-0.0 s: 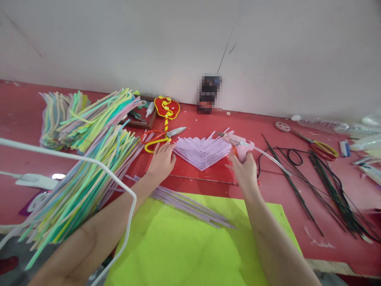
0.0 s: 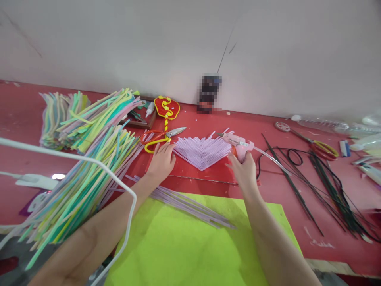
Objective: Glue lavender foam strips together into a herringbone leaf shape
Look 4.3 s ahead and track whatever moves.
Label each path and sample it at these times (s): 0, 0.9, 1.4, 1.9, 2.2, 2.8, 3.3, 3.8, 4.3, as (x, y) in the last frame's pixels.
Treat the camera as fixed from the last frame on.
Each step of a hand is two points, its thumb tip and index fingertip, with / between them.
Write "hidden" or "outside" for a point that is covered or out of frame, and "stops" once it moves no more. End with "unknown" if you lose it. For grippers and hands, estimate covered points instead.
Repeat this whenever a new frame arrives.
pink hot glue gun: (240, 145) (238, 143) (235, 143) (232, 143) (238, 141) (249, 140) (247, 142) (236, 143) (235, 144)
right hand: (229, 154)/(235, 155) (226, 152)/(233, 153) (225, 153)/(228, 150) (222, 153)/(227, 154) (227, 150)/(229, 150) (236, 150)/(241, 145) (234, 150)/(241, 150) (227, 152)/(234, 152) (226, 152)/(233, 150)

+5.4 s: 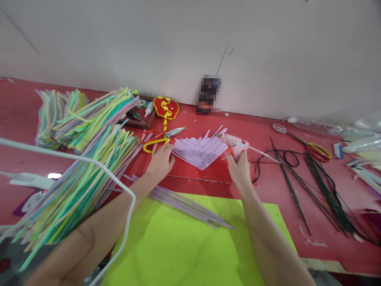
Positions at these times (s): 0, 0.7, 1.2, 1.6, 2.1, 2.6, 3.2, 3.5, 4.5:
pink hot glue gun: (235, 144) (215, 153) (214, 155) (215, 156) (216, 154) (208, 153) (198, 153) stops
right hand: (227, 153)/(233, 153) (212, 163)/(219, 160) (213, 167)/(218, 163) (217, 168)/(221, 163) (213, 166)/(220, 164) (203, 164)/(210, 161) (196, 166)/(201, 161) stops

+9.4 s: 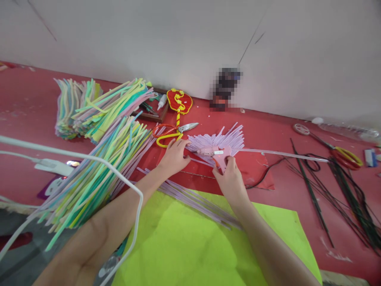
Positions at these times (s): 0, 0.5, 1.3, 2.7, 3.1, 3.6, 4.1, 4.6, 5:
pink hot glue gun: (218, 153) (220, 153) (221, 153) (224, 156) (225, 156) (226, 156) stops
right hand: (215, 166)/(220, 161) (216, 166)/(222, 162) (218, 168)/(222, 162) (221, 169)/(225, 164) (222, 170)/(227, 165) (225, 171)/(228, 167) (226, 171)/(229, 168) stops

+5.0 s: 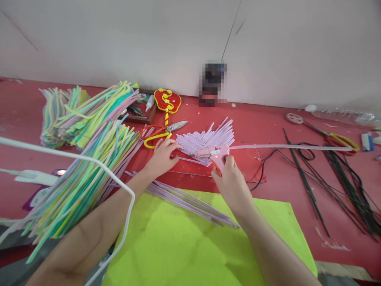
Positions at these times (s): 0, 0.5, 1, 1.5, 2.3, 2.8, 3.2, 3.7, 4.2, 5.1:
pink hot glue gun: (216, 153) (218, 154) (220, 154) (222, 154) (224, 155) (227, 156) (229, 157) (231, 157) (234, 158) (251, 154)
right hand: (217, 169)/(219, 165) (219, 169)/(220, 165) (221, 170)/(222, 164) (224, 170)/(224, 165) (227, 173)/(225, 167) (231, 173)/(229, 167) (233, 173)/(230, 168) (235, 174)/(234, 168) (237, 175)/(235, 167) (220, 156)/(220, 155)

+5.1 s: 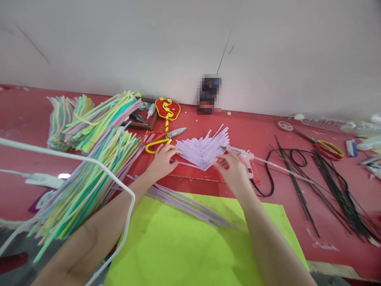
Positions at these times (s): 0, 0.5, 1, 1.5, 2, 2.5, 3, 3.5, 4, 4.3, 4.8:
left hand: (175, 161)/(181, 155) (175, 160)/(181, 155) (179, 159)/(181, 155) (177, 158)/(180, 153) (174, 155)/(177, 153) (174, 155)/(176, 153) (173, 155)/(175, 148) (179, 162)/(174, 148) (178, 163)/(175, 150) (170, 153)/(174, 149) (170, 154)/(175, 153)
right hand: (217, 161)/(217, 160) (201, 167)/(200, 166) stops

